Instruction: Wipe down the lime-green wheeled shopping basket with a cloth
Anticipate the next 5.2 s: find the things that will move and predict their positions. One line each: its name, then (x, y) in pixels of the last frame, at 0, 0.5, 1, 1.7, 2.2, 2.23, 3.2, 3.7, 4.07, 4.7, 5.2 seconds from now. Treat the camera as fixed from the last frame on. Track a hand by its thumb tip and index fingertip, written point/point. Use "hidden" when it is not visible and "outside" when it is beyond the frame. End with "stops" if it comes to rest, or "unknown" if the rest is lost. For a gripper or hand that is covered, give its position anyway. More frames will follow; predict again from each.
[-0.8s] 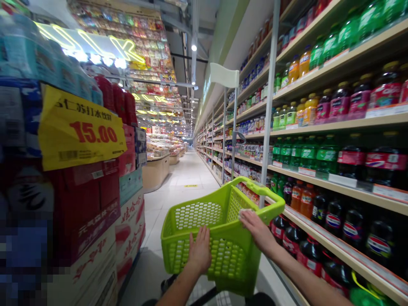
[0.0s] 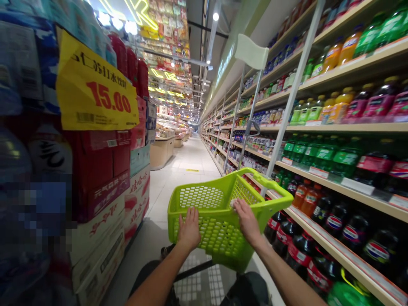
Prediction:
lime-green wheeled shopping basket: (223, 217) (229, 219) (228, 218) (227, 217) (230, 218) (231, 218) (233, 220) stops
small white cloth: (234, 204) (220, 210) (205, 213) (195, 213) (189, 214) (195, 214) (203, 216) (208, 216) (195, 214) (206, 216) (194, 216)
left hand: (196, 232)/(197, 210) (195, 235)/(197, 212) (193, 232)/(193, 209) (211, 213)/(211, 208) (186, 217)/(192, 211) (191, 217)/(197, 212) (197, 219)/(204, 212) (201, 220)/(208, 212) (192, 217)/(198, 211) (200, 220)/(206, 212) (188, 221)/(196, 212)
right hand: (243, 214)/(233, 203) (228, 217)/(218, 208) (213, 217)/(204, 205) (232, 221)/(227, 209) stops

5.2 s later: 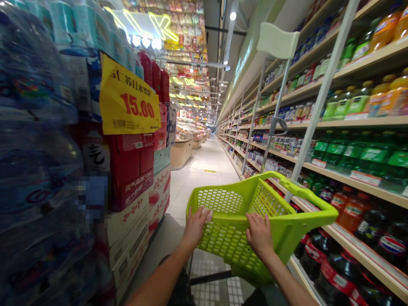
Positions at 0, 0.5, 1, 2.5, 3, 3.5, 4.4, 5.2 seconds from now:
lime-green wheeled shopping basket: (251, 224) (251, 224) (250, 224) (247, 223) (246, 220) (244, 220) (240, 218) (239, 215)
small white cloth: (208, 216) (211, 216) (215, 215) (231, 228) (230, 213) (243, 224) (272, 238) (297, 214)
right hand: (251, 228)/(245, 215) (249, 227)/(245, 214) (250, 228)/(244, 214) (225, 236)/(225, 222) (235, 226)/(227, 213) (250, 239)/(238, 230) (284, 243)/(271, 230) (309, 228)/(299, 211)

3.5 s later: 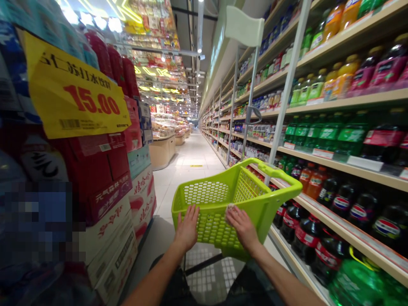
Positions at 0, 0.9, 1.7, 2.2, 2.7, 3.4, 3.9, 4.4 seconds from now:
lime-green wheeled shopping basket: (229, 208) (226, 208) (225, 205) (226, 207) (226, 207) (228, 209) (226, 208) (218, 197)
small white cloth: (229, 212) (255, 219) (274, 194) (278, 185) (274, 192) (257, 197) (232, 203) (211, 209)
left hand: (190, 232)/(198, 209) (189, 231)/(198, 208) (190, 229)/(199, 207) (190, 230)/(200, 208) (190, 230)/(200, 208) (183, 229)/(187, 207) (188, 237)/(190, 216) (210, 242)/(204, 216)
right hand: (237, 225)/(225, 219) (265, 221)/(253, 213) (284, 205)/(276, 191) (278, 189)/(271, 182) (276, 194)/(269, 185) (259, 200)/(253, 192) (233, 204)/(228, 198) (217, 212)/(210, 206)

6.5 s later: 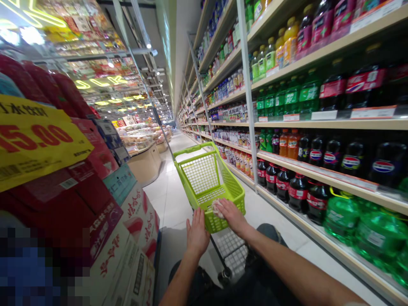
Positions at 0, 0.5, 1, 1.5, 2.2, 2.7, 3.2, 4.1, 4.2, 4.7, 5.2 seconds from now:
small white cloth: (217, 209) (210, 213) (209, 219) (232, 215) (245, 196) (241, 199) (221, 215) (233, 228) (236, 225) (242, 207) (240, 191)
left hand: (203, 232)/(203, 210) (194, 232)/(198, 210) (196, 232)/(200, 210) (206, 229)/(212, 208) (218, 230)/(222, 210) (213, 232)/(215, 211) (204, 234)/(205, 212) (209, 230)/(210, 208) (211, 229)/(213, 207) (213, 231)/(215, 210) (207, 229)/(208, 209)
right hand: (225, 211)/(216, 204) (218, 215)/(209, 208) (212, 226)/(204, 219) (238, 221)/(229, 214) (256, 206)/(244, 196) (251, 208)/(241, 198) (229, 221)/(219, 214) (238, 224)/(227, 219) (242, 222)/(230, 216) (252, 213)/(240, 203) (252, 197)/(241, 186)

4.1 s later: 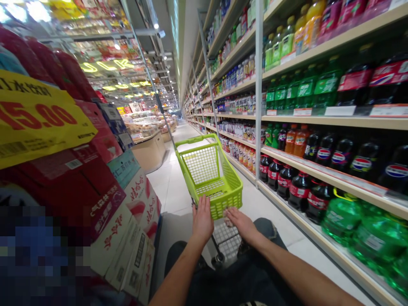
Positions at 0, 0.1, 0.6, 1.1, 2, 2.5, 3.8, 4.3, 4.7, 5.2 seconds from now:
small white cloth: (228, 218) (232, 216) (239, 199) (238, 184) (221, 194) (218, 194) (231, 189) (242, 183) (228, 188) (228, 189)
right hand: (234, 215)/(223, 210) (238, 214)/(226, 207) (248, 206)/(238, 196) (250, 191)/(240, 180) (224, 195)/(218, 193) (223, 199)/(216, 195) (237, 194)/(229, 191) (244, 193)/(236, 189) (236, 197)/(227, 193) (235, 196)/(227, 193)

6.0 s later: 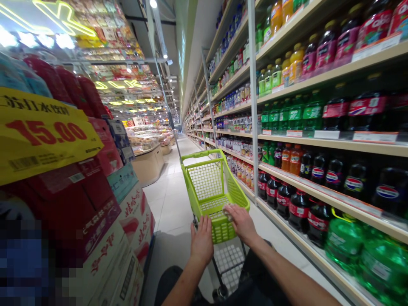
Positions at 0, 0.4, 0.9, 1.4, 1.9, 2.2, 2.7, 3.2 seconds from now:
small white cloth: (228, 212) (223, 212) (219, 215) (222, 214) (227, 211) (223, 215) (222, 217) (218, 217)
right hand: (236, 220)/(225, 207) (234, 219)/(224, 213) (230, 221)/(219, 214) (234, 221)/(222, 211) (237, 219)/(226, 209) (235, 222)/(223, 212) (231, 224)/(221, 213) (228, 223)/(217, 213)

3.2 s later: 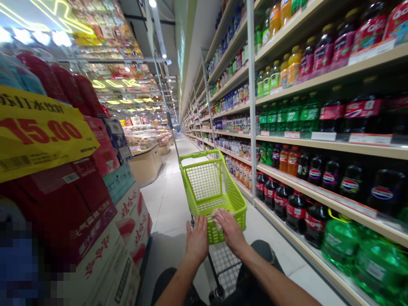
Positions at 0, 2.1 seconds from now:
lime-green wheeled shopping basket: (212, 196) (199, 203)
small white cloth: (217, 218) (239, 213)
left hand: (202, 237)/(206, 218) (219, 231)/(221, 209)
right hand: (226, 224)/(216, 214) (243, 217)/(236, 208)

